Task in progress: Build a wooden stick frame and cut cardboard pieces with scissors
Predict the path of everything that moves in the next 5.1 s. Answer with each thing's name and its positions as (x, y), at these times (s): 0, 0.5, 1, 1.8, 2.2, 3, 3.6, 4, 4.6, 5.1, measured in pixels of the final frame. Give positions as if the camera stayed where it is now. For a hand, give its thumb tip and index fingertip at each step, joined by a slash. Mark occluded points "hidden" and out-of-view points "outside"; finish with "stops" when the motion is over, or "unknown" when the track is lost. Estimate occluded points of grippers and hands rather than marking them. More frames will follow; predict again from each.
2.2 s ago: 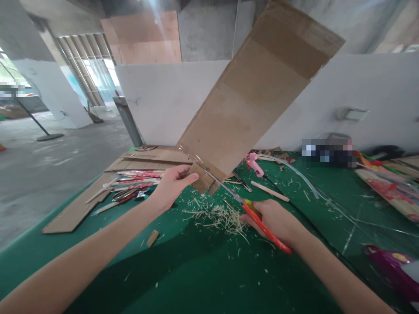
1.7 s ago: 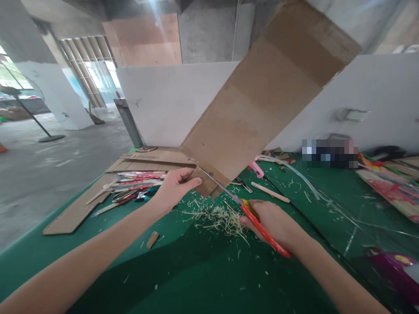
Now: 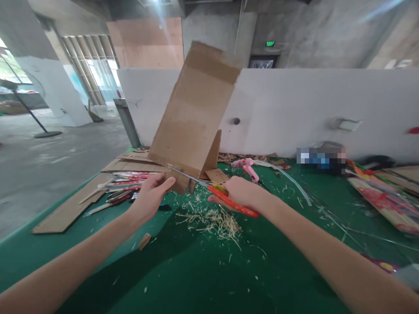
red and yellow scissors: (216, 191) (201, 197) (221, 205) (239, 196) (246, 199) stops
small cardboard piece: hidden (165, 190) (168, 195) (206, 205) (217, 188) (218, 197) (210, 191) (214, 209) (217, 206) (215, 203)
right hand: (211, 200)/(231, 204) (196, 208)/(214, 202) (219, 214)/(234, 213) (244, 200)/(246, 195) (239, 196)/(229, 186) (231, 198)/(232, 204) (236, 197)/(233, 197) (223, 215)/(218, 209) (229, 202)/(227, 204) (233, 199)/(232, 201)

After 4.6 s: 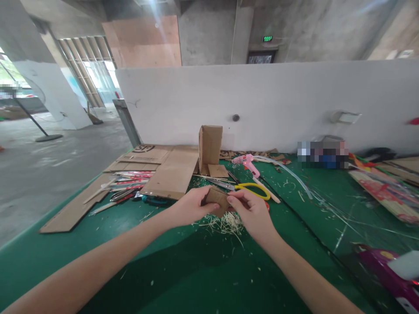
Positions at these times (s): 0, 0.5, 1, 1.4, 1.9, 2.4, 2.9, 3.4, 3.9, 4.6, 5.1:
red and yellow scissors: (242, 189) (242, 189) (242, 189) (240, 190) (245, 191) (244, 194) (243, 198) (242, 200) (240, 197) (235, 203) (237, 202)
small cardboard piece: (217, 201) (215, 198) (216, 200) (211, 190) (204, 180) (199, 174) (201, 174) (201, 175) (202, 177) (203, 180) (201, 176)
small cardboard piece: hidden (224, 192) (221, 203) (209, 205) stops
thin wooden stick: hidden hidden hidden hidden (196, 157) (193, 204) stops
left hand: (218, 206)/(221, 200) (214, 202)/(220, 192) (217, 198)/(219, 196) (213, 185)/(213, 184) (207, 178)/(207, 178) (204, 175)/(203, 169) (204, 176)/(205, 172) (204, 177)/(206, 174) (206, 178)/(206, 173) (206, 179)/(205, 175) (203, 175)/(201, 174)
right hand: (229, 197)/(227, 198) (233, 193)/(232, 196) (230, 196)/(230, 199) (251, 198)/(249, 194) (243, 203)/(249, 201) unknown

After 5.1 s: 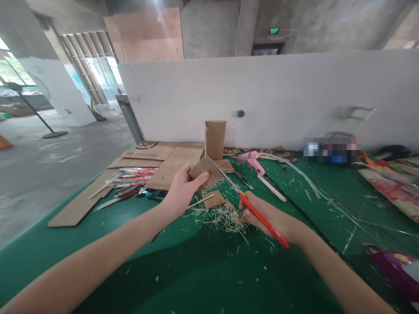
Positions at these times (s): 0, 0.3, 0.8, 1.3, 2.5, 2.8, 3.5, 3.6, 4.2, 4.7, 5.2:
red and yellow scissors: (245, 201) (245, 200) (245, 201) (244, 202) (242, 203) (242, 204) (241, 204) (241, 204) (240, 202) (248, 192) (248, 196)
small cardboard piece: (206, 173) (207, 175) (206, 175) (206, 176) (205, 177) (205, 177) (207, 180) (208, 180) (211, 182) (205, 180) (207, 177)
left hand: (209, 172)/(206, 171) (208, 172)/(206, 171) (208, 174)/(206, 172) (209, 175)/(207, 174) (209, 176)/(207, 173) (209, 176)/(208, 173) (213, 180)/(209, 177) (212, 180)/(209, 177) (216, 183)/(212, 182) (212, 180)/(211, 175) (211, 178)/(214, 173)
right hand: (241, 213)/(244, 213) (239, 212)/(250, 213) (238, 212)/(249, 213) (238, 208)/(249, 213) (237, 212)/(250, 215) (238, 212)/(250, 214) (236, 213)/(247, 214) (236, 213)/(247, 214) (235, 211)/(245, 213) (239, 202)/(243, 208) (243, 208)/(244, 207)

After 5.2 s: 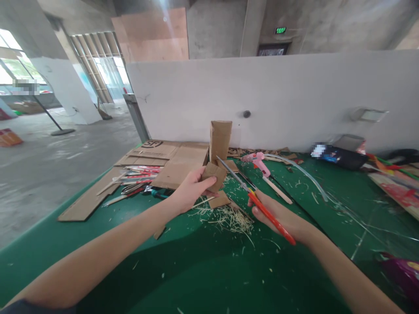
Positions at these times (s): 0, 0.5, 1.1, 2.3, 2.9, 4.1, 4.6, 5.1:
large cardboard sheet: (182, 165) (182, 165) (182, 165) (182, 165) (182, 165) (181, 166) (182, 156) (173, 138)
red and yellow scissors: (254, 197) (260, 194) (266, 192) (280, 198) stops
small cardboard piece: (214, 177) (214, 183) (216, 185) (239, 178) (235, 181) (233, 182) (232, 182) (230, 184)
left hand: (218, 178)/(221, 173) (216, 180)/(219, 175) (212, 191)/(220, 172) (215, 188)/(221, 183) (207, 199)/(210, 196) (182, 167)/(171, 161) (177, 155)/(176, 153) (163, 143)/(164, 142)
right hand: (250, 209)/(250, 208) (255, 200)/(268, 204) (251, 195)/(251, 186) (239, 185)/(240, 179) (236, 187)/(236, 181) (237, 188)/(239, 182) (238, 188)/(239, 173) (237, 189)/(235, 174)

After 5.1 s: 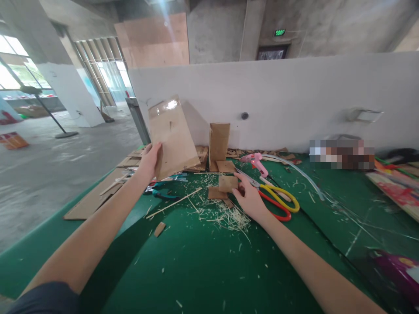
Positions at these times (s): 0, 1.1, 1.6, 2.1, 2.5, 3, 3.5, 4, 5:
large cardboard sheet: (173, 140) (186, 135) (193, 152) (189, 181) (194, 196) (197, 224) (210, 231) (215, 249) (216, 252)
red and yellow scissors: (271, 194) (271, 194) (271, 194) (271, 194) (271, 194) (271, 194) (271, 194) (271, 194) (247, 190)
small cardboard piece: (228, 184) (218, 180) (213, 186) (210, 209) (220, 218) (244, 216) (253, 209) (221, 214) (220, 228)
left hand: (163, 145)/(164, 144) (173, 145)/(175, 142) (182, 152)/(173, 141) (180, 179)/(172, 163) (217, 242)/(221, 206) (180, 161)/(178, 155) (183, 187)/(181, 193) (209, 218)/(215, 203) (222, 239)/(225, 223)
right hand: (235, 189)/(233, 174) (226, 182)/(225, 170) (221, 187)/(220, 176) (218, 205)/(219, 197) (225, 211)/(224, 205) (248, 205)/(241, 198) (258, 198)/(254, 195) (229, 209)/(229, 207) (253, 195)/(251, 186)

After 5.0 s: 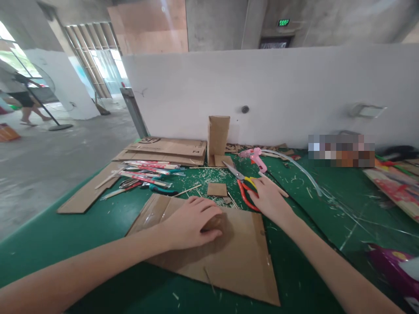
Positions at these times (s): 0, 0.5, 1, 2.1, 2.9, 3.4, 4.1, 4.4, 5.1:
large cardboard sheet: (213, 246) (212, 245) (208, 248) (204, 243) stops
small cardboard piece: (217, 222) (239, 224) (240, 228) (235, 221) (237, 219) (241, 220) stops
cream-colored pen: (274, 185) (261, 172) (262, 173) (248, 184) (262, 202) (253, 185) (267, 204) (266, 208) (264, 213)
left hand: (219, 234)/(223, 217) (245, 235)/(242, 220) (245, 241)/(245, 220) (240, 232)/(241, 213) (237, 229)/(233, 224) (233, 231)/(241, 221) (234, 232)/(240, 221) (234, 233)/(240, 222) (233, 233)/(239, 224)
right hand: (251, 189)/(250, 180) (264, 177)/(263, 176) (265, 182)/(265, 180) (246, 186)/(242, 187) (257, 203)/(263, 206) (255, 193)/(250, 183) (257, 194)/(253, 200) (253, 202)/(252, 209) (251, 206)/(253, 214)

